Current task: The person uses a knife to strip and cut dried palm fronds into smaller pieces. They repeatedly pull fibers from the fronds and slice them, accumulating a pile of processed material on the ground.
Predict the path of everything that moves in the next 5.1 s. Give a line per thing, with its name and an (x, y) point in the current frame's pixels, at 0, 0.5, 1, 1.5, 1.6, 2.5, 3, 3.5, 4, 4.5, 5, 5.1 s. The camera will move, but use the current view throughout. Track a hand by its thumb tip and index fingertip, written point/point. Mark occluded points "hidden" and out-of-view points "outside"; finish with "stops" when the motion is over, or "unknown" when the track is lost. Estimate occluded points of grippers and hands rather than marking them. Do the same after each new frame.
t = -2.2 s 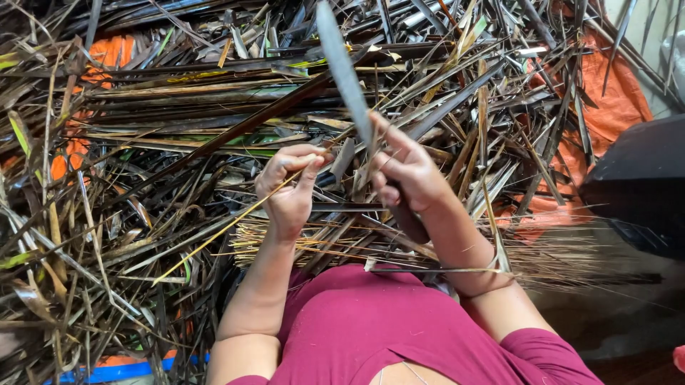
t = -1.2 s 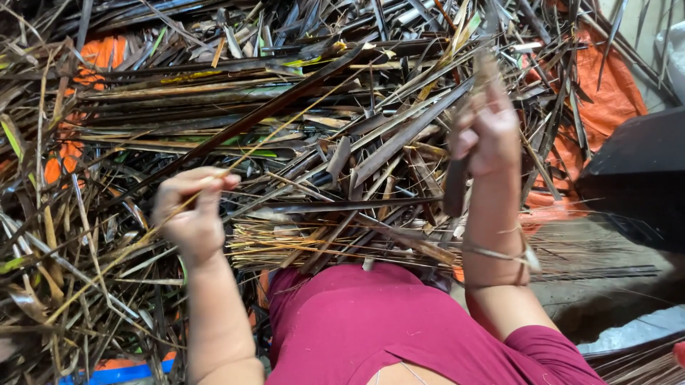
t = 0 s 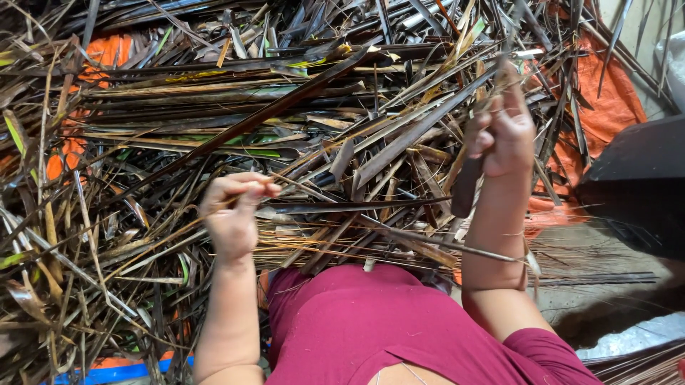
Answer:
large knife with dark handle: (496, 94) (461, 98) (358, 133) (426, 97) (450, 85) (565, 53) (503, 57) (481, 63) (471, 67) (408, 92) (356, 125) (345, 124)
thin yellow palm midrib: (241, 197) (275, 180) (306, 165) (284, 174) (260, 169) (320, 240) (333, 248) (315, 228) hidden hidden hidden hidden
long dark brown palm leaflet: (244, 126) (244, 126) (244, 126) (244, 126) (244, 126) (244, 126) (244, 126) (244, 126) (244, 126) (249, 112) (258, 136) (255, 166)
left hand: (259, 188)/(252, 192) (2, 200)/(53, 186) (311, 163)/(317, 161) (277, 172)/(284, 174) (256, 168)/(264, 172) (349, 239)/(344, 239) (366, 257)/(364, 255) (309, 238)/(313, 233) (316, 235)/(309, 228) (297, 95)/(290, 76) (320, 111)/(321, 96) (330, 121)/(322, 121)
right hand: (493, 98)/(506, 59) (448, 129)/(458, 83) (363, 158)/(366, 118) (428, 114)/(436, 81) (450, 102)/(459, 68) (569, 45)/(593, 16) (501, 55)/(515, 17) (476, 73)/(487, 42) (466, 78)/(479, 45) (410, 112)/(416, 78) (364, 150)/(369, 102) (357, 155)/(361, 105)

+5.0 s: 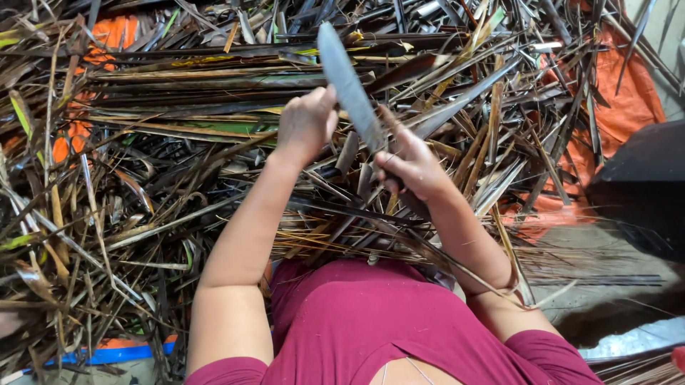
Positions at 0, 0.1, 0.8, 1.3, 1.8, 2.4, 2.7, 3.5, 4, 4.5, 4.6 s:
large knife with dark handle: (369, 130) (358, 129) (364, 119) (426, 80) (387, 102) (386, 103) (449, 75) (396, 98) (349, 130) (388, 85) (429, 80)
long dark brown palm leaflet: (268, 137) (264, 169) (251, 198) (236, 208) (229, 201) (226, 198) (222, 203) (222, 236) stops
left hand: (332, 112)/(334, 96) (342, 123)/(334, 123) (349, 135)/(351, 137) (326, 144)/(334, 139) (328, 117)/(331, 104) (342, 112)/(343, 105) (315, 128)/(321, 116) (328, 142)/(330, 150) (328, 135)/(330, 146) (336, 132)/(337, 123) (329, 135)/(331, 118)
right hand: (377, 157)/(384, 107) (370, 163)/(375, 110) (376, 148)/(377, 137) (434, 104)/(445, 70) (393, 129)/(390, 77) (391, 125)/(388, 81) (439, 81)/(459, 44) (404, 127)/(404, 76) (363, 157)/(356, 110) (397, 114)/(394, 83) (422, 99)/(422, 67)

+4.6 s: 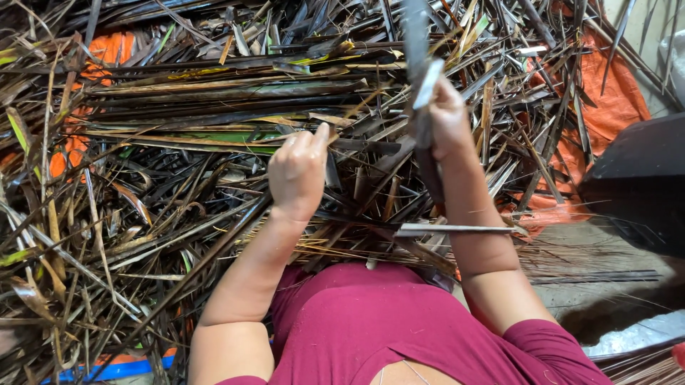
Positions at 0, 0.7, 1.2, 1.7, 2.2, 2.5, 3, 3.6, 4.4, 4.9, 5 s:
large knife with dark handle: (420, 86) (406, 90) (378, 111) (453, 90) (411, 100) (342, 151) (345, 122) (424, 80) (442, 82) (419, 92) (448, 85)
long dark brown palm leaflet: (223, 244) (219, 225) (219, 229) (209, 225) (208, 232) (220, 231) (219, 221) (202, 221) (202, 211) (202, 211) (192, 213)
left hand: (324, 142)/(325, 125) (324, 133)/(331, 114) (327, 150)/(334, 121) (305, 156)/(312, 136) (313, 152)/(316, 150) (326, 142)/(329, 153) (330, 135)/(330, 143) (308, 134)/(309, 118) (302, 133)/(312, 115) (303, 142)/(319, 123) (288, 149)/(310, 131)
right hand: (413, 104)/(412, 74) (412, 116)/(407, 72) (392, 140)/(384, 97) (442, 99)/(455, 55) (410, 123)/(409, 77) (365, 181)/(351, 129) (356, 150)/(350, 129) (412, 92)/(410, 61) (440, 85)/(443, 51) (420, 110)/(425, 68) (446, 96)/(449, 57)

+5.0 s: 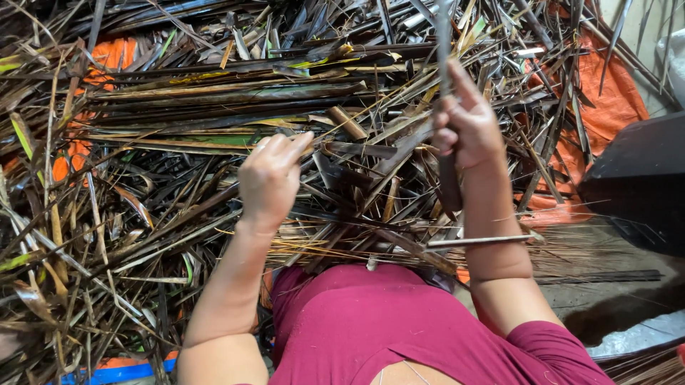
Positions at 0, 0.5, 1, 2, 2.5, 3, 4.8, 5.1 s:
large knife with dark handle: (445, 88) (389, 108) (372, 111) (343, 125) (379, 96) (348, 125) (444, 100) (390, 113)
long dark brown palm leaflet: (193, 216) (192, 215) (203, 220) (219, 224) (212, 240) (214, 217) (141, 139) (198, 145)
left hand: (288, 153)/(309, 134) (305, 149)/(313, 140) (299, 146)/(307, 142) (328, 140)/(333, 145) (322, 151)/(327, 142) (318, 140)/(323, 131) (136, 72)/(154, 88) outside
right hand: (444, 98)/(446, 60) (401, 132)/(404, 88) (390, 149)/(382, 99) (355, 151)/(349, 123) (380, 119)/(380, 84) (362, 151)/(358, 109) (443, 124)/(450, 68) (402, 169)/(392, 107)

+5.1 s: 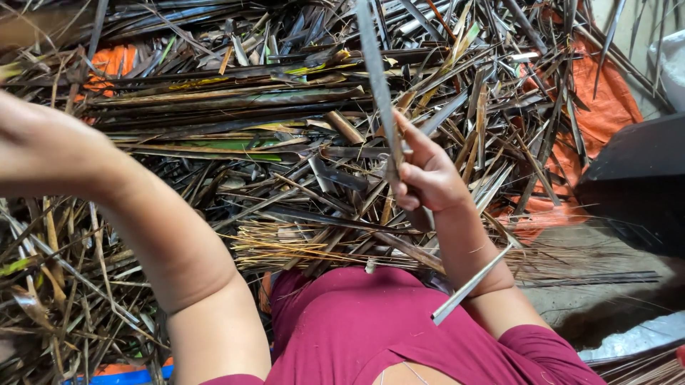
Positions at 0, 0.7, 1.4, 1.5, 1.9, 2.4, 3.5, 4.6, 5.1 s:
large knife with dark handle: (387, 118) (379, 116) (347, 125) (361, 112) (431, 69) (525, 56) (451, 88) (402, 113) (517, 106)
long dark brown palm leaflet: (200, 150) (289, 159) (304, 184) (301, 187) (257, 188) (201, 171) (233, 182) (288, 217) (176, 224)
left hand: outside/(6, 120) (303, 148)/(299, 152) (339, 150)/(332, 156) (341, 151)/(333, 157) (303, 158)/(295, 162) (214, 151)/(212, 160) (267, 162)/(257, 169) (329, 179)/(327, 182) (208, 194)/(196, 207)
right hand: (401, 172)/(390, 112) (386, 138)/(386, 104) (362, 154)/(359, 111) (372, 141)/(370, 101) (425, 74)/(421, 46) (536, 32)/(554, 19) (450, 91)/(458, 51) (410, 139)/(404, 97) (524, 100)/(533, 71)

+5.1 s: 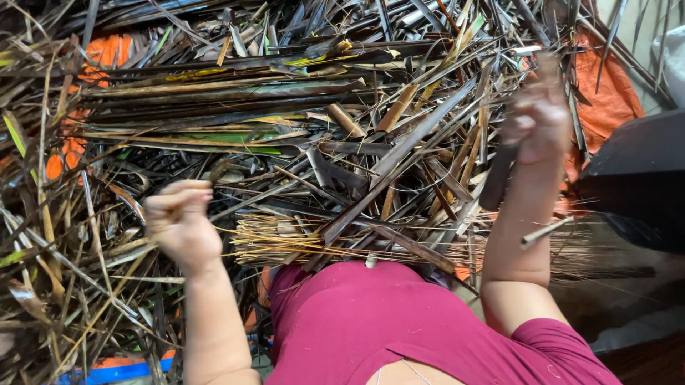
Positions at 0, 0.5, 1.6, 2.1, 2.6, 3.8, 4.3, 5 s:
large knife with dark handle: (519, 102) (403, 148) (521, 157) (382, 141) (338, 157) (474, 97) (367, 128) (419, 97)
long dark brown palm leaflet: (171, 219) (301, 212) hidden hidden hidden hidden hidden hidden
long green-brown palm leaflet: hidden hidden hidden (217, 121) (218, 173) (217, 197) (215, 182) (207, 211)
left hand: (204, 189)/(192, 202) (357, 188)/(351, 189) (190, 182)/(178, 174) (240, 125)/(239, 124) (323, 141)/(314, 146) (298, 128)/(295, 120) (340, 121)/(345, 121) (335, 130)/(345, 121)
right hand: (526, 95)/(536, 66) (415, 188)/(401, 147) (521, 147)/(542, 128) (386, 173)/(389, 134) (348, 188)/(351, 133) (477, 100)/(482, 80) (374, 145)/(376, 108) (416, 104)/(427, 78)

